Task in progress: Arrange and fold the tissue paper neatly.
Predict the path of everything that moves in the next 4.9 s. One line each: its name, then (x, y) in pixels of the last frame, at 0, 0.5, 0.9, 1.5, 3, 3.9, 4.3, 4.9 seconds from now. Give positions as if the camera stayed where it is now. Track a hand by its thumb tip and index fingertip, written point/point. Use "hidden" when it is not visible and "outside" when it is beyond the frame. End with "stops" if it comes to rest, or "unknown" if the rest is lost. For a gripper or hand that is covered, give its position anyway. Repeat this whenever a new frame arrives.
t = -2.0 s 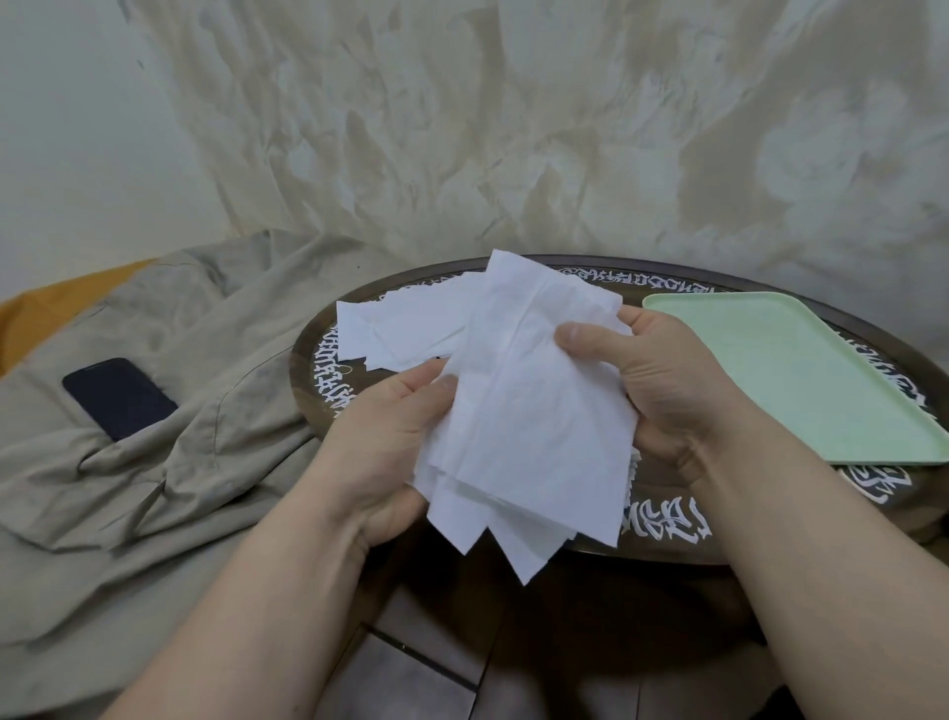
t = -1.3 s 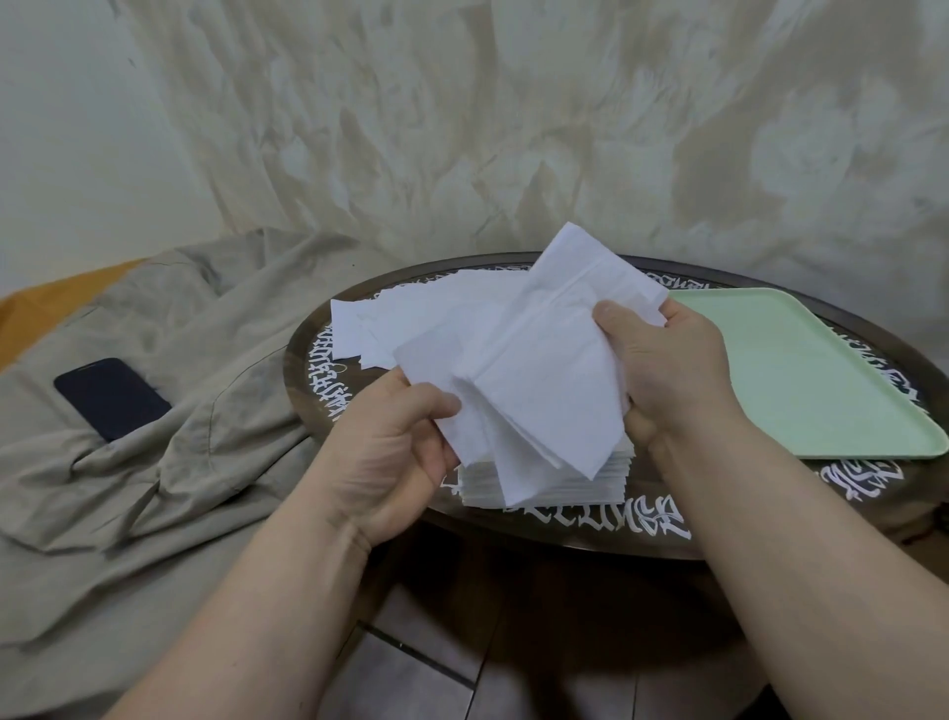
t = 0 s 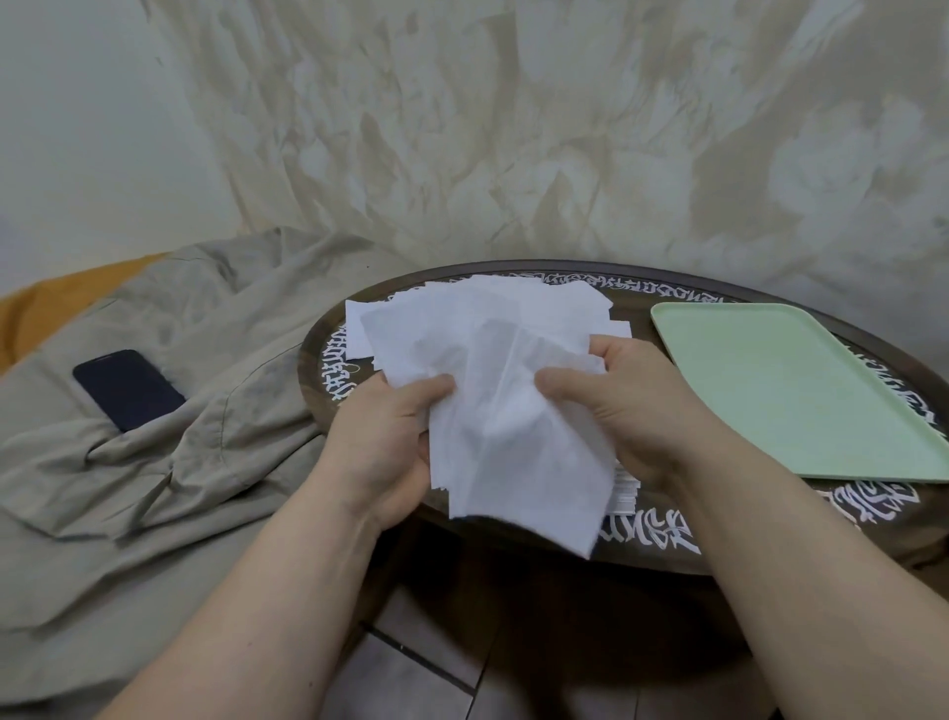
small bunch of white tissues: (504, 416) (504, 428) (511, 431) (513, 431) (514, 434) (492, 439) (500, 438) (519, 447)
left hand: (451, 380)/(468, 349) (478, 379)/(493, 356) (465, 365)/(480, 364) (473, 379)/(485, 364) (513, 388)/(524, 379) (497, 411)/(503, 396) (490, 414)/(498, 383) (484, 386)/(512, 399)
right hand: (537, 384)/(528, 369) (529, 384)/(522, 363) (536, 379)/(513, 352) (529, 372)/(541, 370) (530, 361)/(539, 369) (526, 398)/(507, 381) (514, 374)/(524, 392) (515, 393)/(522, 407)

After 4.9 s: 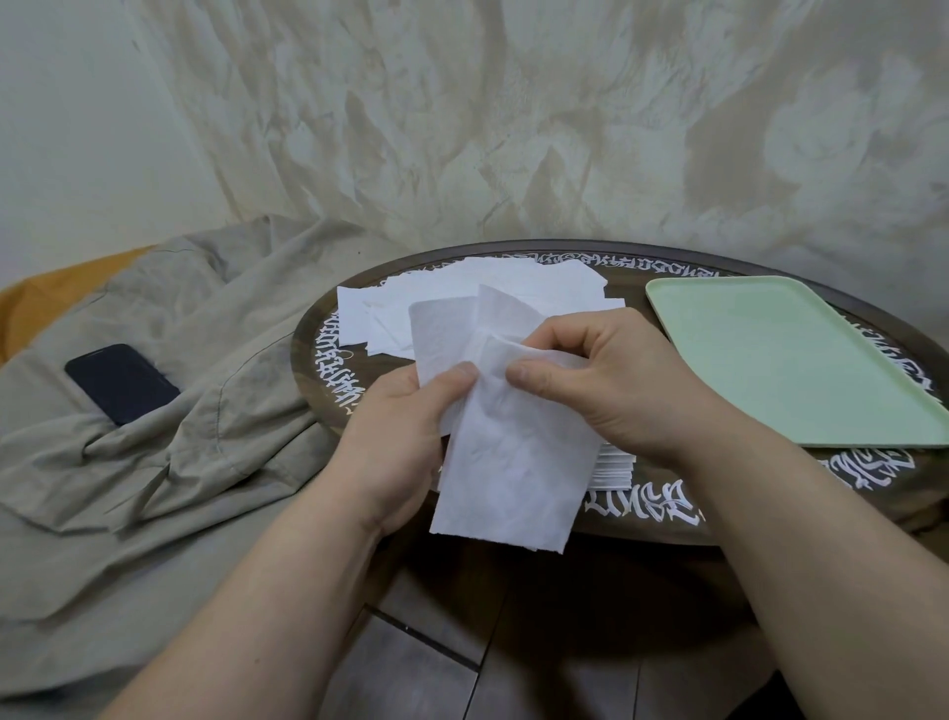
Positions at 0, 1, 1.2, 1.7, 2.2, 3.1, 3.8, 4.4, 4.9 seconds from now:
small bunch of white tissues: (512, 423) (514, 422) (511, 417) (496, 415) (496, 409) (498, 409) (505, 413) (502, 407) (518, 367)
left hand: (474, 364)/(504, 376) (497, 394)/(510, 371) (503, 384)/(511, 371) (488, 375)/(509, 378) (467, 337)/(489, 339) (500, 390)/(502, 370) (468, 369)/(497, 372) (483, 383)/(506, 375) (436, 385)/(456, 339)
right hand: (506, 369)/(514, 383) (515, 368)/(524, 382) (516, 366)/(523, 375) (502, 367)/(498, 360) (503, 379)/(507, 378) (519, 359)/(520, 365) (527, 351)/(525, 364) (525, 348)/(518, 325) (544, 332)/(560, 335)

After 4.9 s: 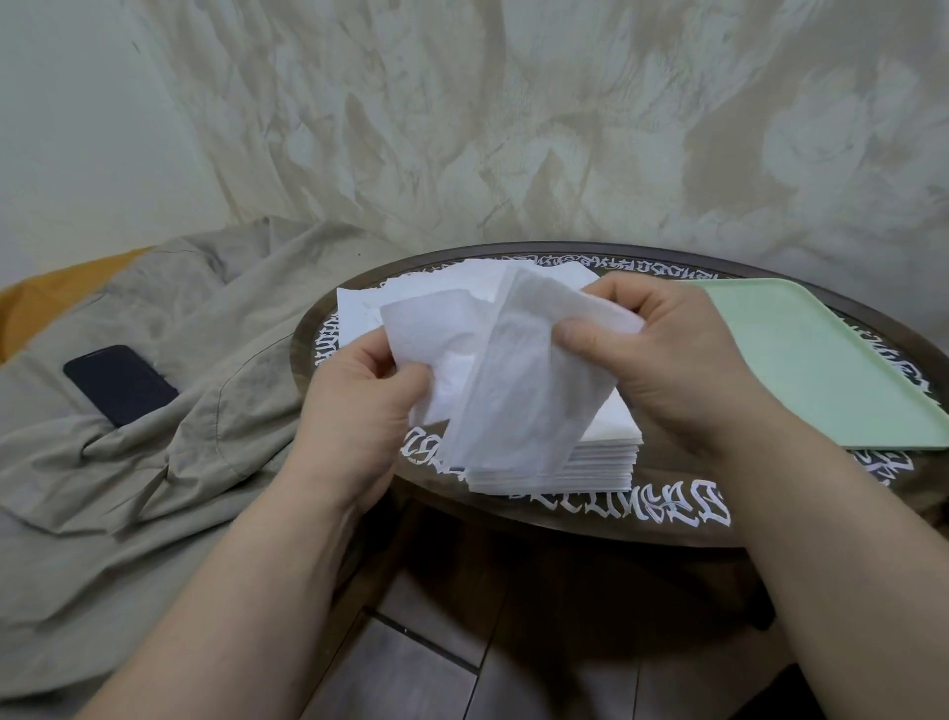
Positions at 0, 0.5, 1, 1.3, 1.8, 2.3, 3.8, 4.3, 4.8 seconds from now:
small bunch of white tissues: (519, 368) (512, 422) (525, 422) (527, 416) (533, 421) (535, 416) (519, 328) (549, 365) (547, 393)
left hand: (436, 386)/(457, 340) (472, 349)/(492, 347) (459, 355)/(491, 347) (462, 360)/(503, 345) (467, 372)/(506, 349) (491, 358)/(526, 355) (481, 289)/(494, 281) (480, 390)/(479, 384) (475, 420)/(470, 382)
right hand: (544, 333)/(560, 336) (514, 367)/(520, 374) (518, 363)/(523, 370) (522, 353)/(530, 362) (527, 357)/(553, 358) (525, 349)/(535, 360) (543, 381)/(535, 368) (617, 373)/(625, 320) (623, 388)/(619, 373)

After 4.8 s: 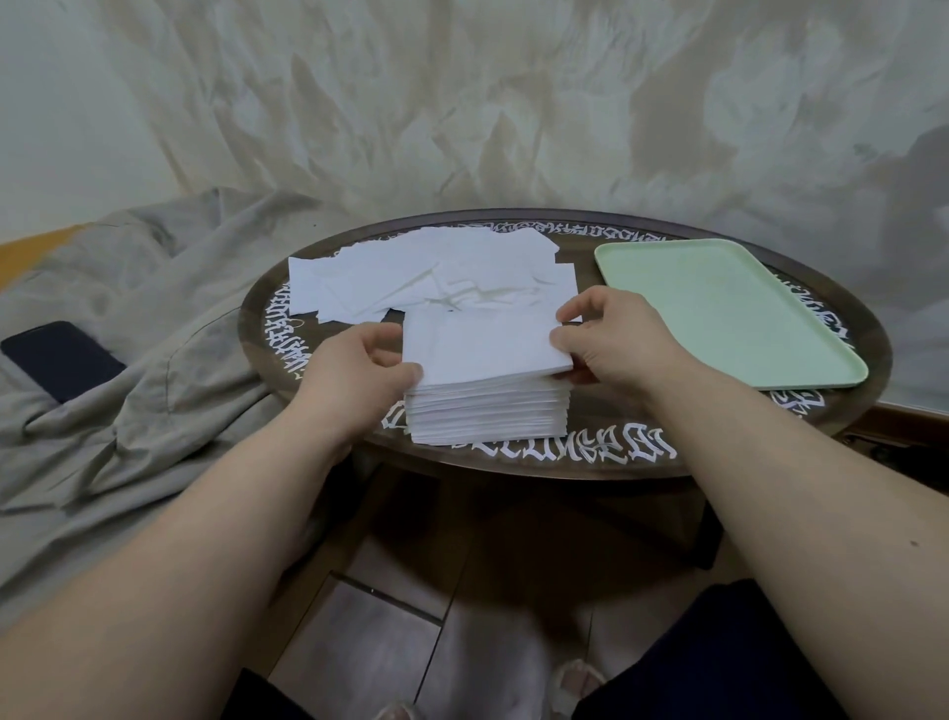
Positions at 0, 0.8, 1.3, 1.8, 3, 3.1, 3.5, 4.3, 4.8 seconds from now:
neat stack of folded tissues: (488, 404) (488, 404) (488, 404) (488, 404) (562, 336) (564, 333) (602, 329) stops
messy pile of loose tissues: (433, 273) (433, 273) (433, 273) (433, 273) (433, 273) (433, 273) (433, 273) (374, 285) (369, 296)
left hand: (414, 373)/(410, 338) (454, 399)/(451, 378) (451, 402)/(445, 388) (424, 367)/(440, 357) (523, 348)/(526, 318) (523, 343)/(514, 311) (418, 303)/(417, 272) (348, 324)/(339, 319) (349, 330)/(335, 299)
right hand: (556, 337)/(553, 323) (544, 384)/(559, 366) (552, 369)/(552, 372) (547, 368)/(544, 376) (577, 339)/(592, 291) (576, 334)/(593, 286) (425, 293)/(447, 244) (375, 318)/(406, 302) (396, 303)/(417, 254)

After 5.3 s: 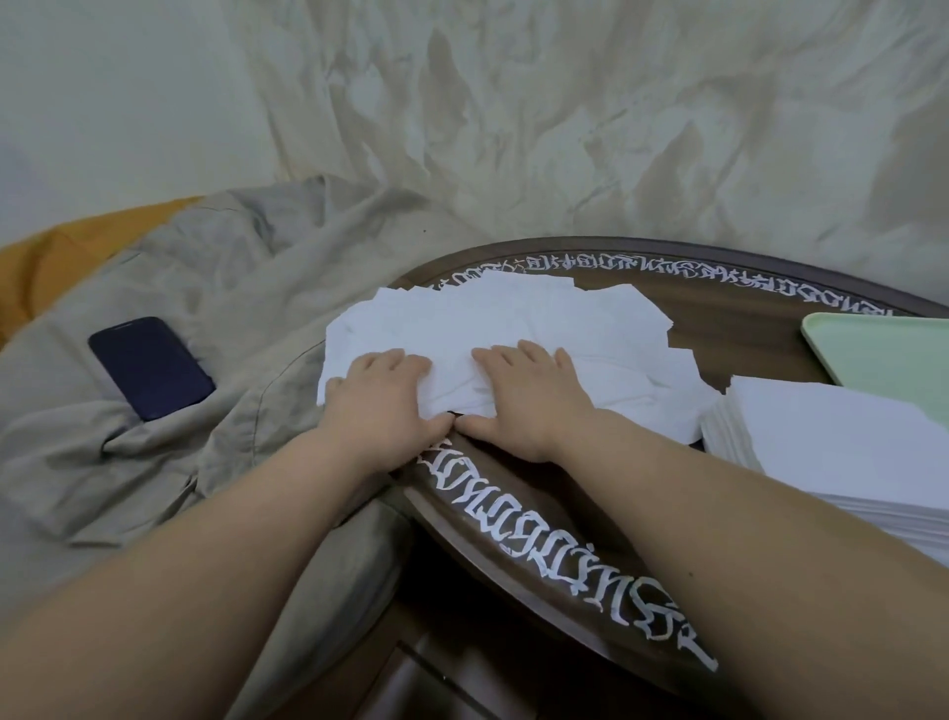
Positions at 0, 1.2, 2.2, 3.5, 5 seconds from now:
messy pile of loose tissues: (501, 338) (522, 336) (541, 371) (533, 372) (533, 369)
left hand: (448, 411)/(426, 361) (456, 380)/(498, 328) (366, 366)/(366, 360) (489, 417)/(481, 377) (500, 442)/(465, 382)
right hand: (455, 413)/(474, 344) (572, 420)/(597, 319) (491, 394)/(502, 341) (589, 401)/(638, 338) (579, 403)/(583, 430)

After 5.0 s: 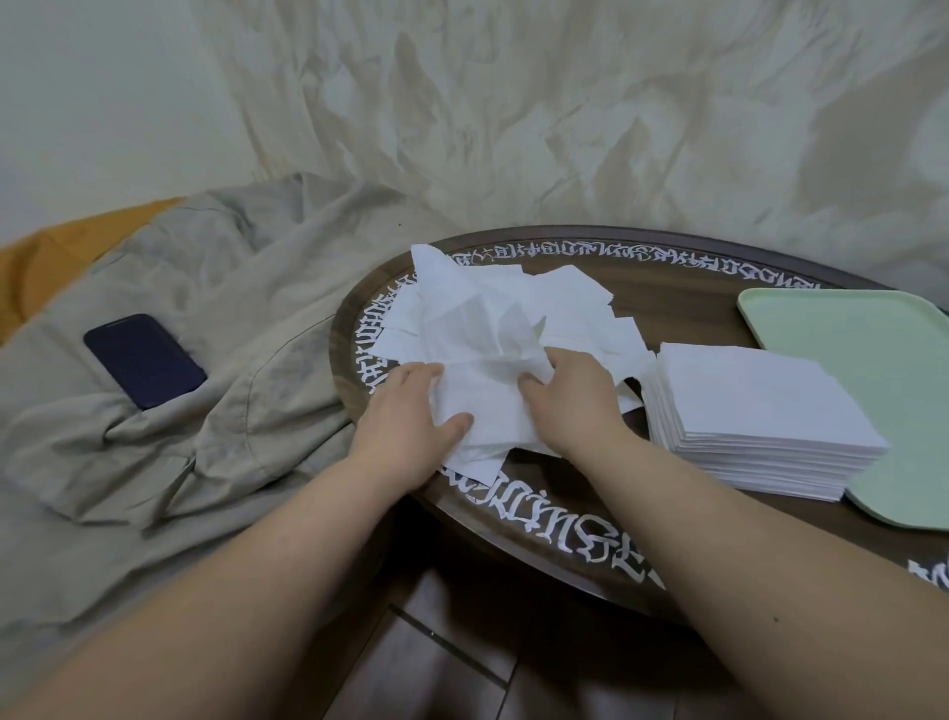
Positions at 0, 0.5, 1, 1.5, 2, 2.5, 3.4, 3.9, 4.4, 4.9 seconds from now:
messy pile of loose tissues: (501, 349) (503, 344) (479, 317) stops
small bunch of white tissues: (486, 379) (488, 352) (491, 387) (472, 396) (501, 377) (583, 435) (605, 517) (595, 510) (615, 527) (634, 535)
left hand: (466, 411)/(435, 360) (465, 355)/(414, 349) (455, 392)/(457, 377) (460, 397)/(459, 379) (472, 365)/(446, 335) (530, 410)/(539, 390) (588, 482)/(597, 472) (561, 426)/(593, 443) (520, 419)/(567, 427) (620, 402)/(642, 464)
right hand: (532, 372)/(534, 394) (555, 346)/(546, 356) (543, 365)/(552, 320) (491, 393)/(485, 363) (519, 377)/(516, 371) (625, 402)/(630, 382) (650, 437)/(629, 455) (631, 462)/(629, 473) (664, 474)/(693, 499) (633, 466)/(660, 482)

